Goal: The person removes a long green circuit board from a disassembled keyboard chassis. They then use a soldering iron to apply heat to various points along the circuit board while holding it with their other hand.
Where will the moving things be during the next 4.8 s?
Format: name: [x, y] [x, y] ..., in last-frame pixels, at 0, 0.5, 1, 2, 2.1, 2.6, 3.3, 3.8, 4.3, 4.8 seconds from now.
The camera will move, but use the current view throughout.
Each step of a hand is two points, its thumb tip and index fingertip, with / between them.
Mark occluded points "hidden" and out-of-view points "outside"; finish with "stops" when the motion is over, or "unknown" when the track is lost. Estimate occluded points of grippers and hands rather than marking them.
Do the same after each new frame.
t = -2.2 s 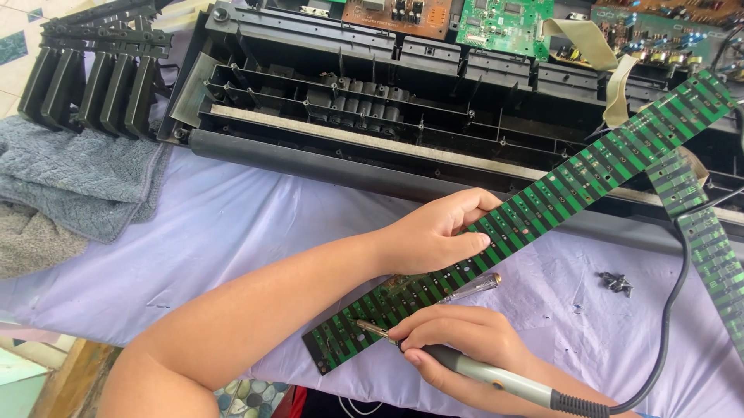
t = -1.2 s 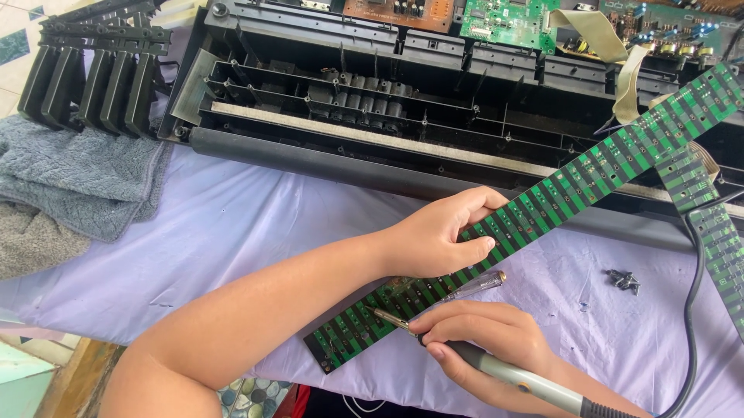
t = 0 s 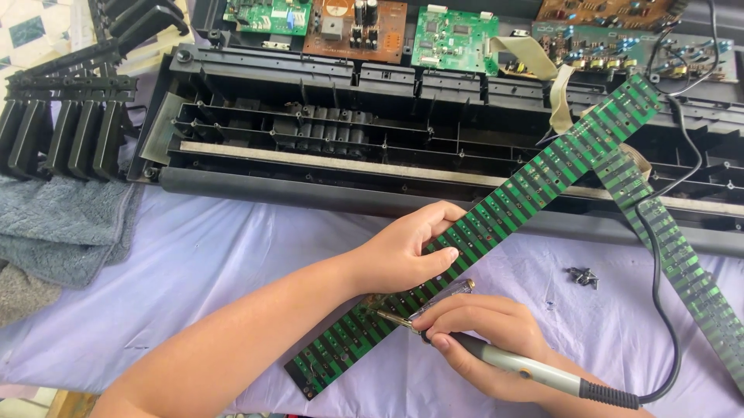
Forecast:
white and grey soldering iron: [506, 360] [516, 356] [529, 352] [557, 344] [550, 342] [557, 342] [569, 343] [585, 342] [496, 385] [451, 403]
right hand: [437, 335]/[433, 338] [448, 327]/[443, 332] [462, 317]/[452, 324] [491, 303]/[480, 314] [486, 303]/[476, 313] [495, 298]/[484, 307] [507, 296]/[496, 309] [526, 288]/[513, 304] [432, 383]/[427, 367] [387, 409]/[381, 391]

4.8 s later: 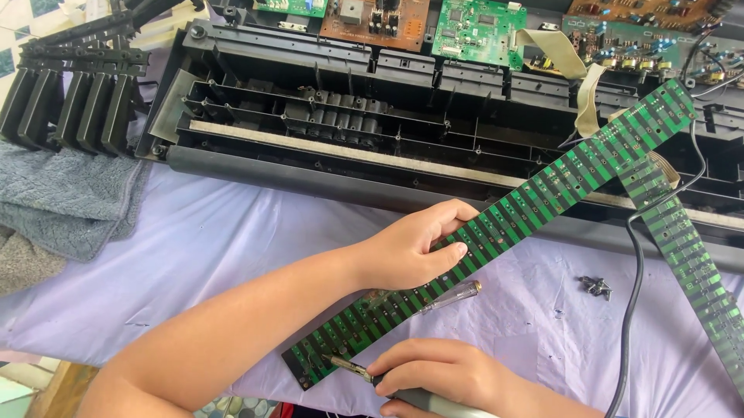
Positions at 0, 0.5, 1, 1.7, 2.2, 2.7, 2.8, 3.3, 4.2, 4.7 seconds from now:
white and grey soldering iron: [451, 409] [460, 403] [442, 408] [441, 411] [435, 413] [434, 416] outside [433, 415] outside outside
right hand: [384, 409]/[379, 390] [389, 393]/[386, 376] [375, 412]/[365, 386] [370, 409]/[362, 383] [366, 404]/[363, 381] [366, 408]/[363, 385] [365, 411]/[364, 388] stops

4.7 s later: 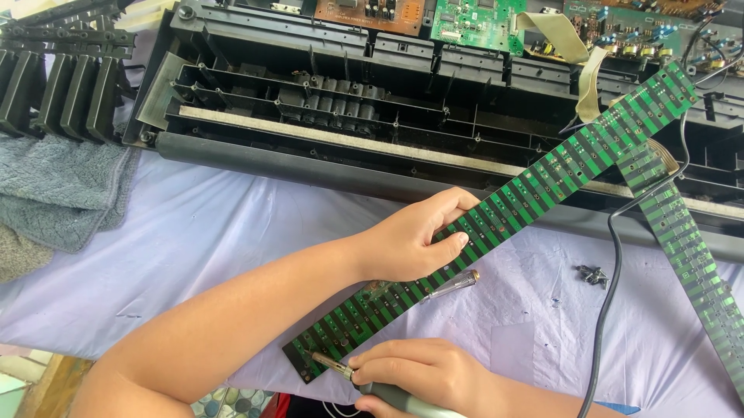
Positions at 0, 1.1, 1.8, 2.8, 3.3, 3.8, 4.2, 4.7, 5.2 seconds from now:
white and grey soldering iron: [427, 410] [441, 405] [469, 384] [614, 317] [659, 295] [601, 320] [637, 302] [643, 295] [632, 312]
left hand: [465, 237]/[487, 227] [467, 238]/[487, 227] [467, 238]/[487, 227] [461, 198]/[488, 227] [461, 198]/[488, 225] [455, 191]/[487, 222] stops
right hand: [360, 406]/[357, 379] [369, 399]/[365, 374] [400, 356]/[393, 344] [568, 270]/[542, 275] [617, 247]/[588, 253] [553, 273]/[529, 276] [596, 253]/[569, 254] [605, 249]/[576, 248] [593, 268]/[558, 266]

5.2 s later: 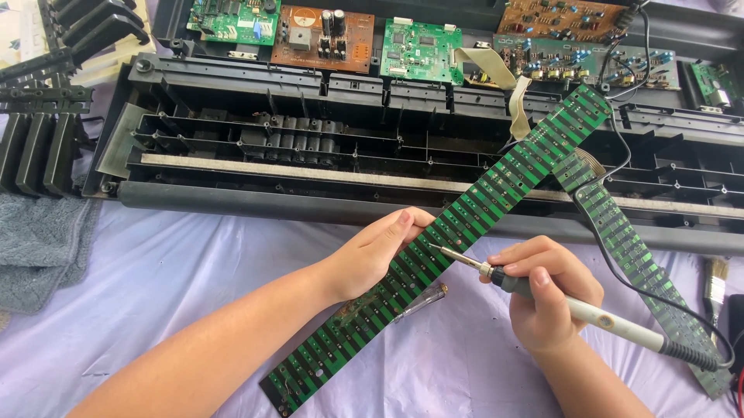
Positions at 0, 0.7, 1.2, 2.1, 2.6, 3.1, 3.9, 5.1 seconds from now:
white and grey soldering iron: [574, 308] [606, 269] [623, 257] [634, 245] [633, 237] [621, 238] [629, 238] [652, 209]
left hand: [410, 212]/[447, 239] [413, 213]/[451, 238] [433, 240]/[450, 239] [432, 247]/[452, 242] [433, 250]/[456, 240] stops
right hand: [537, 271]/[510, 273] [585, 229]/[553, 235] [608, 216]/[576, 227] [619, 204]/[589, 215] [630, 198]/[595, 209] [616, 199]/[582, 212] [631, 196]/[592, 206] [618, 168]/[614, 167]

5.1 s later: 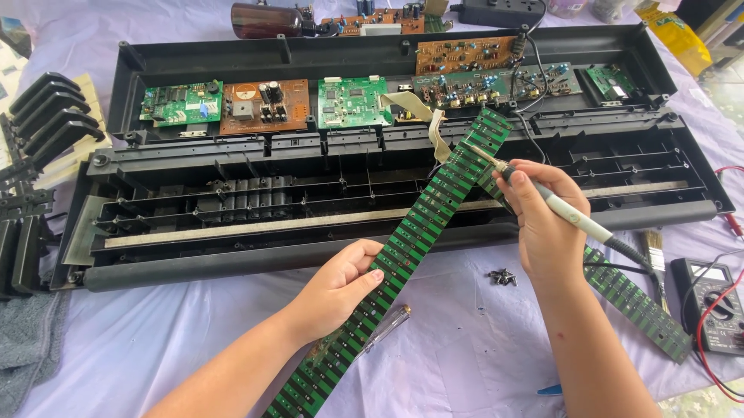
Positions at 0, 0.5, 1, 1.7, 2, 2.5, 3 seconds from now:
white and grey soldering iron: [552, 200] [559, 194] [560, 199] [560, 197] [561, 191] [562, 186] [564, 185]
right hand: [516, 171]/[515, 170] [515, 169]/[522, 154] [513, 177]/[519, 162] [520, 171]/[519, 167] [521, 165]/[518, 155] [524, 159]/[523, 150] [527, 158]/[524, 150]

